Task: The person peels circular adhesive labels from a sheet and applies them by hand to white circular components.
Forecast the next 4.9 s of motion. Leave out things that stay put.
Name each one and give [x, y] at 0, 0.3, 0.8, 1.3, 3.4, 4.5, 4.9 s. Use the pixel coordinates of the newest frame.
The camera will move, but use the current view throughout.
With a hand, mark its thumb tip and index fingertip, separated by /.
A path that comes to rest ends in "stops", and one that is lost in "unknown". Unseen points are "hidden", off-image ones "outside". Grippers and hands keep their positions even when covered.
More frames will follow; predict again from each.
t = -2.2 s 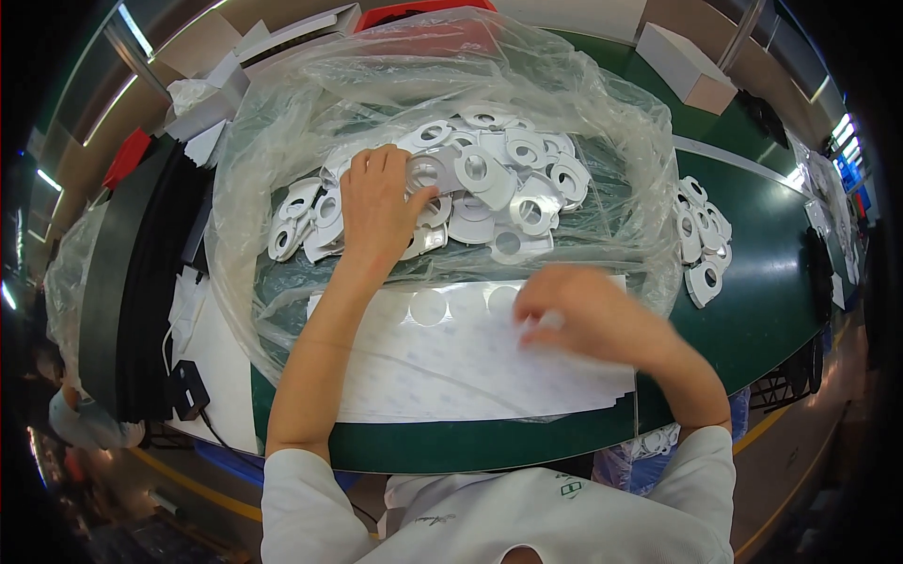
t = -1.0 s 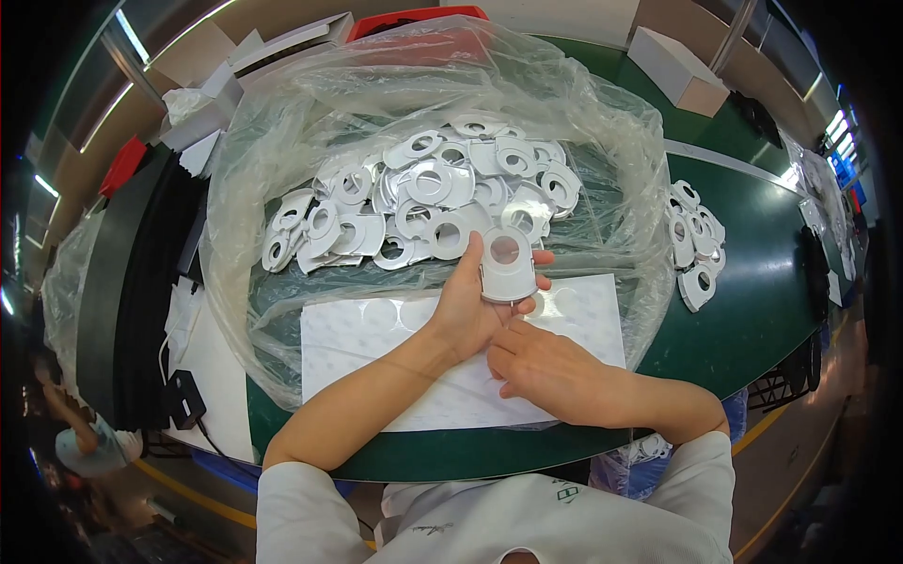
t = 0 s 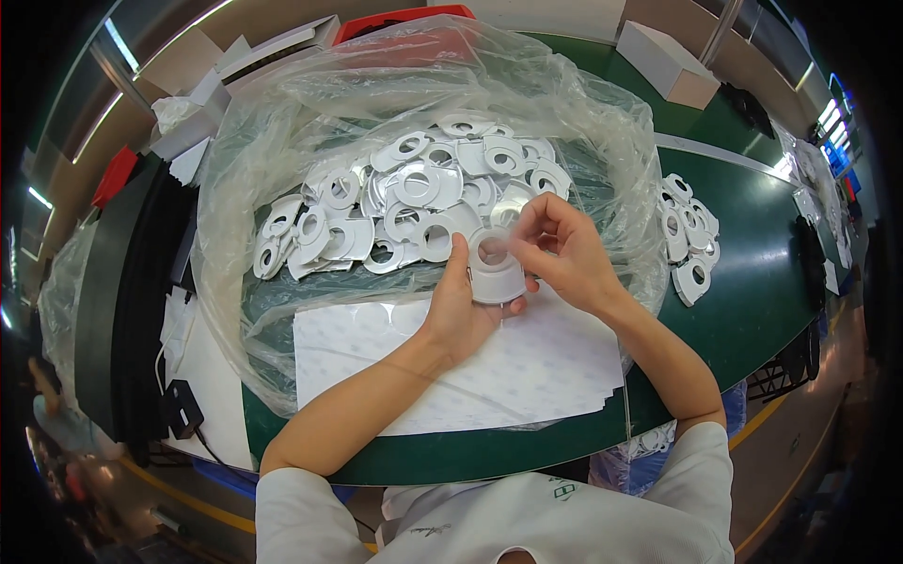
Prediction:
white plastic component with round hole: hidden hidden hidden hidden [454, 230] [509, 246] [482, 238]
left hand: [455, 232]/[514, 239] [456, 232]/[516, 240] [458, 229]/[513, 243] [446, 236]/[503, 236] [445, 230]/[420, 211] [486, 226]/[497, 224] [442, 214]/[483, 218]
right hand: [514, 248]/[526, 236] [516, 250]/[526, 239] [517, 253]/[524, 244] [518, 253]/[511, 233] [708, 173]/[712, 174] [507, 332]/[506, 291] [506, 330]/[516, 306]

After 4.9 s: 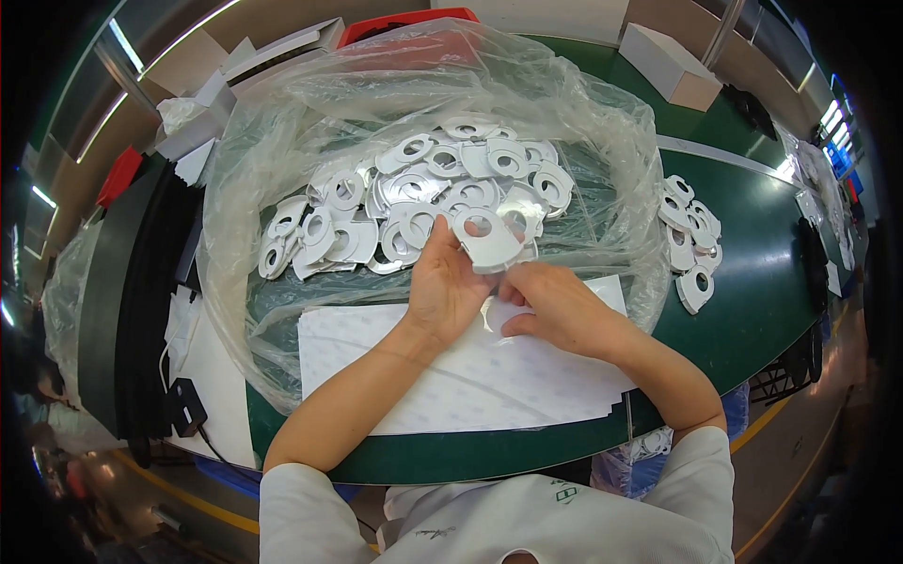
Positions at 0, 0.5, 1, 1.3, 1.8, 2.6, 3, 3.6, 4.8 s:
white plastic component with round hole: [485, 240] [481, 248] [494, 254] [491, 255] [491, 255] [492, 256] [503, 262] [514, 273] hidden
clear ring-shaped adhesive label: hidden hidden [491, 238] [488, 239] [488, 241] [487, 239] [500, 245] [516, 259] hidden
left hand: [446, 216]/[487, 220] [435, 224]/[478, 235] [450, 221]/[512, 232] [447, 219]/[505, 236] [447, 221]/[507, 234] [492, 243]/[501, 234] [494, 241]/[513, 237] [462, 223]/[533, 246] [253, 205]/[267, 169]
right hand: [509, 331]/[519, 307] [504, 356]/[515, 340] [514, 242]/[510, 240] [508, 234]/[508, 238] [506, 236]/[506, 240] [511, 241]/[515, 229] [521, 237]/[515, 231] [530, 265]/[553, 251] [539, 323]/[544, 300]

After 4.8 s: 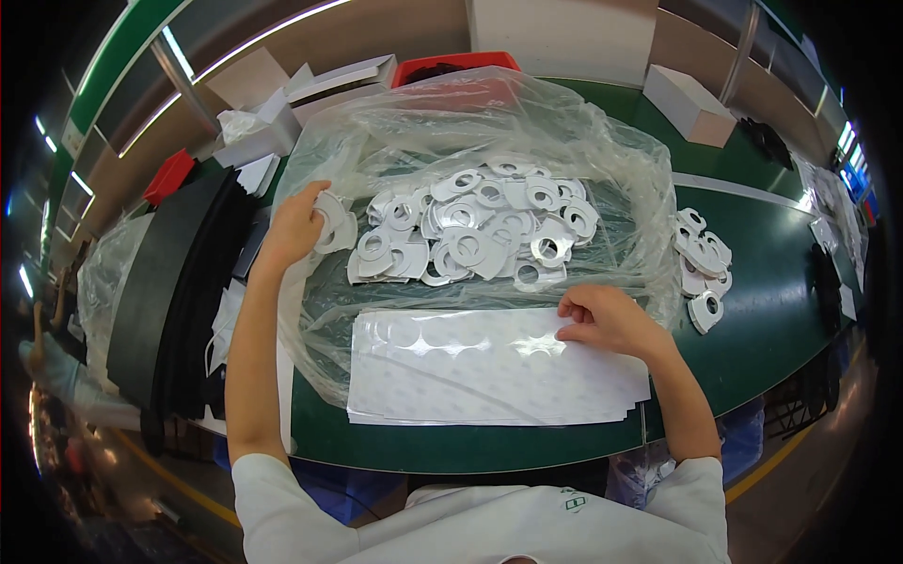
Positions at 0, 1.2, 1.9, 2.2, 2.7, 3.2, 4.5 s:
left hand: [318, 218]/[332, 187] [387, 195]/[388, 184] [354, 123]/[348, 126] [338, 172]/[333, 175] [366, 193]/[358, 184] [420, 236]/[402, 212] [454, 231]/[491, 259]
right hand: [565, 337]/[570, 318] [548, 173]/[544, 166] [567, 93]/[573, 92] [600, 158]/[609, 154] [580, 167]/[583, 146] [538, 218]/[564, 186] [532, 367]/[531, 343]

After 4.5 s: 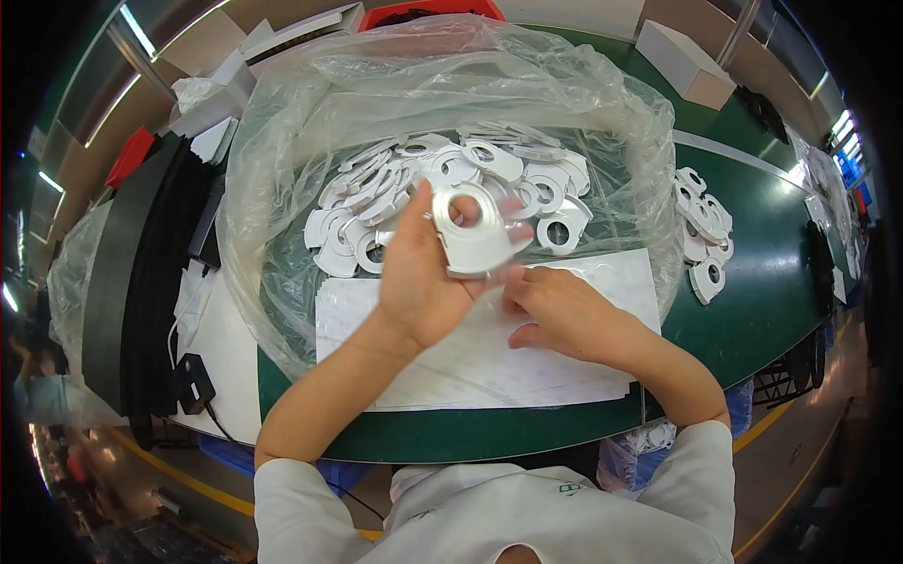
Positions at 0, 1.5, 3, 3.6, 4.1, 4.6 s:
white plastic component with round hole: [471, 228] [490, 251] [492, 255] [511, 273] [541, 236] hidden
clear ring-shaped adhesive label: hidden [489, 233] [492, 239] [514, 256] hidden hidden
left hand: [422, 182]/[468, 215] [448, 218]/[513, 231] [448, 220]/[518, 231] [458, 223]/[538, 259] [468, 218]/[522, 235] [425, 287]/[389, 268]
right hand: [519, 338]/[517, 310] [514, 235]/[529, 219] [526, 232]/[524, 209] [511, 257]/[543, 238] [568, 198]/[567, 192] [715, 168]/[719, 166]

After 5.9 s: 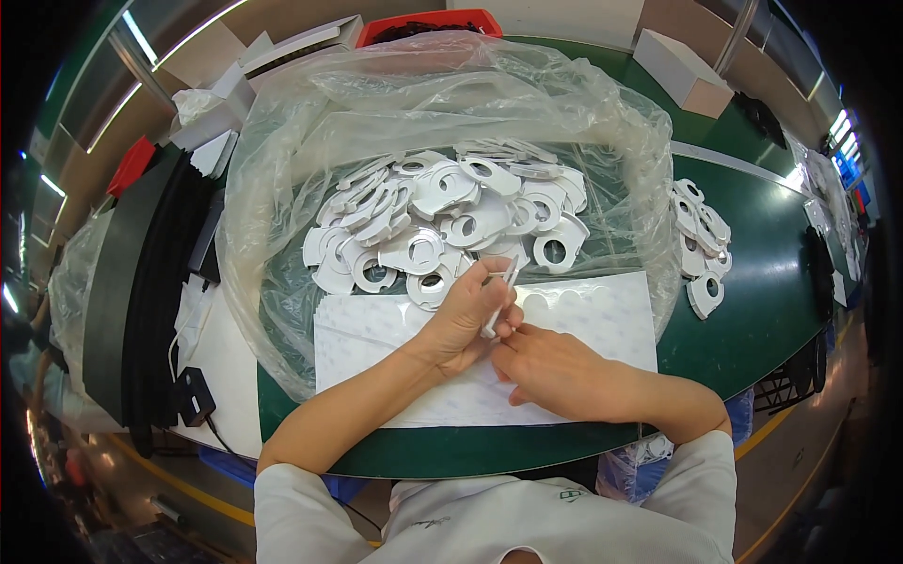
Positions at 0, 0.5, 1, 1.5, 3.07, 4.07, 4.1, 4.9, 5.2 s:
white plastic component with round hole: [501, 296] [508, 278] [498, 289] [501, 292] [490, 285] [491, 285] [490, 285] [504, 295] [507, 299]
clear ring-shaped adhesive label: hidden hidden hidden [558, 199] [489, 270] [489, 270] [488, 270] [505, 282] [509, 284]
left hand: [497, 282]/[514, 273] [460, 246]/[523, 254] [444, 250]/[518, 267] [462, 260]/[523, 275] [451, 250]/[517, 268] [445, 248]/[509, 268] [445, 247]/[509, 268] [456, 254]/[532, 285] [455, 252]/[530, 289]
right hand: [516, 398]/[516, 375] [527, 414]/[527, 404] [595, 312]/[605, 314] [606, 179]/[582, 198] [511, 263]/[509, 267] [509, 275]/[514, 264] [510, 276]/[517, 260] [521, 264]/[525, 264] [505, 283]/[531, 264]

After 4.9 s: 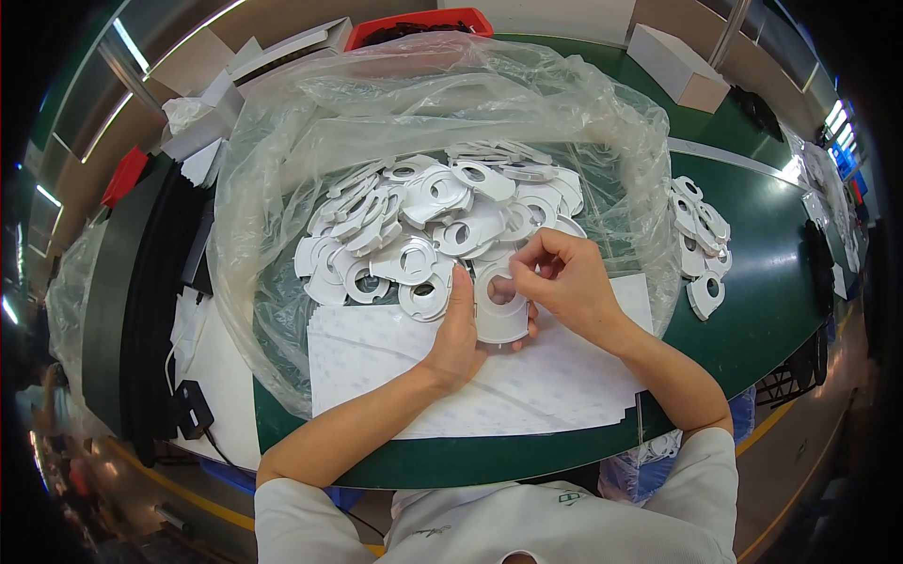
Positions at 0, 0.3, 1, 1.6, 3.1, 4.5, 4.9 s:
white plastic component with round hole: [499, 303] [503, 307] [538, 265] hidden hidden hidden hidden
clear ring-shaped adhesive label: hidden hidden hidden hidden hidden [547, 246] [545, 225]
left hand: [448, 262]/[528, 291] [447, 260]/[526, 295] [461, 254]/[527, 274] [417, 215]/[422, 180] [433, 256]/[488, 232] [433, 253]/[494, 255] [503, 276]/[508, 256]
right hand: [516, 270]/[521, 270] [500, 290]/[526, 270] [561, 221]/[562, 215] [530, 307]/[527, 294] [512, 341]/[505, 316] [568, 215]/[563, 225] [573, 201]/[565, 210]

